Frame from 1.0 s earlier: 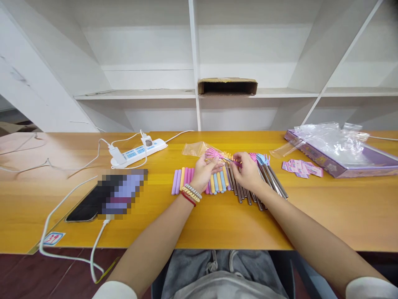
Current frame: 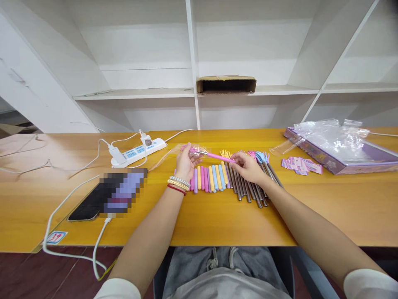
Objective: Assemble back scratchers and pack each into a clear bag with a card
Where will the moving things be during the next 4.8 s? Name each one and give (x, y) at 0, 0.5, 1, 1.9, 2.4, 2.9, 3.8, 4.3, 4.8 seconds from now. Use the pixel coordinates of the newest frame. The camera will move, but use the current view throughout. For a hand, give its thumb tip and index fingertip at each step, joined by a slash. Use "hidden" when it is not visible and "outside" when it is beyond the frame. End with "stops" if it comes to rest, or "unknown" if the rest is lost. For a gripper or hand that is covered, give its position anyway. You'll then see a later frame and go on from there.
pink back scratcher: (208, 154) (202, 155) (203, 154) (207, 148) (210, 144) (209, 141) (214, 156) (219, 161) (218, 162)
clear plastic bag: (176, 154) (180, 154) (193, 152) (205, 146) (209, 144) (207, 140) (212, 153) (217, 159) (217, 160)
left hand: (191, 143)/(193, 149) (203, 149)/(203, 153) (213, 153)/(214, 158) (227, 166)/(226, 172) (230, 169)/(228, 172) (224, 160)/(226, 170) (225, 163)/(224, 172) (228, 164)/(230, 176) (226, 165)/(228, 175)
right hand: (232, 164)/(231, 161) (228, 168)/(228, 164) (229, 167)/(231, 162) (224, 175)/(224, 166) (224, 177)/(222, 158) (225, 177)/(222, 158) (223, 174)/(222, 157) (225, 171)/(224, 160) (226, 173)/(224, 161)

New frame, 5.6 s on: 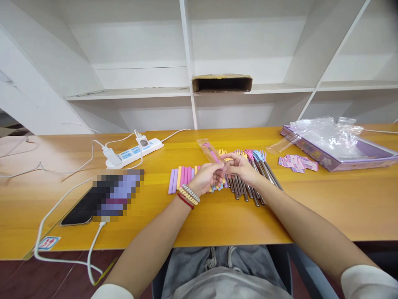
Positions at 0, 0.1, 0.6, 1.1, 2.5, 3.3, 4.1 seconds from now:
pink back scratcher: (213, 155) (214, 155) (211, 154) (210, 153) (213, 136) (220, 138) (221, 137)
clear plastic bag: (211, 154) (212, 153) (209, 153) (208, 151) (212, 133) (217, 133) (219, 133)
right hand: (224, 171)/(221, 160) (225, 170)/(221, 159) (232, 166)/(224, 164) (225, 167)/(227, 168) (225, 164)/(227, 170) (225, 165)/(227, 179) (226, 166)/(228, 178)

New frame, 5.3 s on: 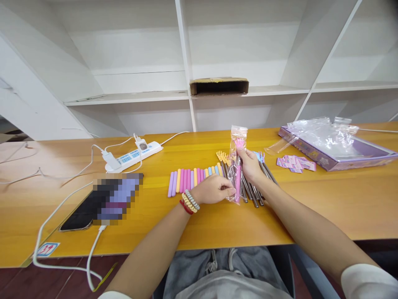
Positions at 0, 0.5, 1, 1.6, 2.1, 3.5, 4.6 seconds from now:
pink back scratcher: (238, 169) (225, 182) (223, 191) (226, 195) (224, 200) (226, 209) (224, 216)
clear plastic bag: (236, 165) (223, 184) (221, 191) (224, 196) (222, 200) (223, 213) (220, 218)
small pink card: hidden hidden hidden hidden hidden (230, 162) (240, 156)
left hand: (236, 191)/(234, 198) (221, 162)/(221, 165) (219, 161)/(218, 163) (224, 165)/(222, 168) (226, 168)/(213, 156) (233, 178)/(222, 159) (238, 186)/(229, 162)
right hand: (238, 148)/(237, 156) (222, 162)/(226, 172) (217, 171)/(220, 180) (253, 151)/(252, 154) (289, 157)/(291, 152) (240, 166)/(236, 164) (242, 157)/(243, 156)

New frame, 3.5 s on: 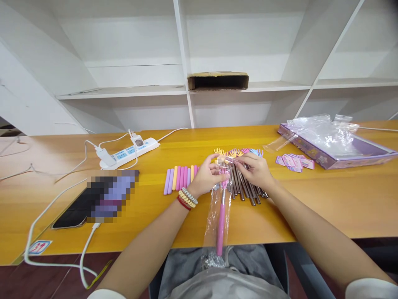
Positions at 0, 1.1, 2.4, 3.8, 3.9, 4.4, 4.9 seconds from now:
small pink card: (228, 159) (238, 154) (237, 157) (233, 160) (233, 160) (232, 162) (231, 164)
left hand: (230, 176)/(220, 156) (234, 185)/(227, 160) (233, 183)/(226, 159) (233, 184)/(227, 160) stops
right hand: (238, 164)/(233, 162) (240, 155)/(241, 154) (238, 161)/(241, 152) (239, 161)/(235, 157) (240, 161)/(235, 158) (238, 162)/(235, 157) (236, 163)/(234, 162)

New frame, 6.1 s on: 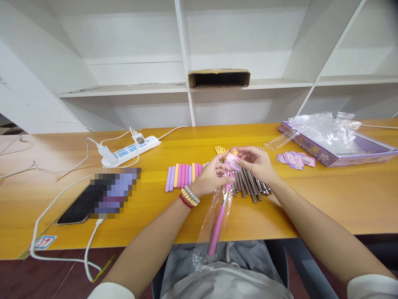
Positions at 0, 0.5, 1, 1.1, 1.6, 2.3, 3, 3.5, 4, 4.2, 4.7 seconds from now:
left hand: (236, 181)/(228, 156) (236, 181)/(231, 156) (236, 181)/(232, 161) (236, 181)/(233, 162) (236, 181)/(232, 163) (235, 180)/(232, 162) (238, 185)/(234, 160) (237, 183)/(234, 159) (237, 183)/(233, 158) (238, 184)/(236, 160) (238, 184)/(235, 162)
right hand: (237, 162)/(237, 152) (240, 155)/(234, 157) (235, 164)/(234, 159) (235, 165)/(234, 160) (235, 168)/(232, 161) (236, 168)/(230, 162) (234, 168)/(235, 169) stops

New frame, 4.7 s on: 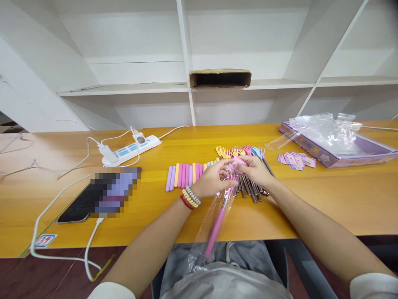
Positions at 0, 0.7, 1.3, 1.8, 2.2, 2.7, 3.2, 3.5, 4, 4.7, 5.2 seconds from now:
pink back scratcher: (222, 210) (222, 210) (222, 212) (222, 212) (221, 210) (221, 211) (221, 210) (220, 211) (219, 210) (216, 183) (219, 182)
clear plastic bag: (218, 212) (218, 212) (218, 214) (218, 214) (217, 212) (217, 213) (216, 212) (216, 212) (215, 211) (213, 183) (218, 182)
small pink card: (237, 164) (236, 164) (238, 164) (238, 164) (237, 166) (238, 164) (237, 163) (238, 164) (237, 163) (208, 142) (205, 140)
left hand: (239, 184)/(236, 162) (238, 184)/(236, 161) (239, 187)/(238, 163) (238, 186)/(238, 163) (238, 184)/(236, 161) (238, 185)/(236, 161) (238, 184)/(237, 161) (238, 186)/(237, 163) (237, 185)/(236, 162) (216, 156)/(205, 139) (213, 153)/(191, 138)
right hand: (236, 168)/(234, 168) (239, 170)/(235, 168) (235, 168)/(237, 169) (236, 171)/(235, 168) (237, 162)/(236, 168) (236, 171)/(234, 167) (237, 169)/(234, 165) (234, 169)/(235, 168) (236, 169)/(234, 167) (228, 177)/(225, 168) (219, 190)/(219, 184)

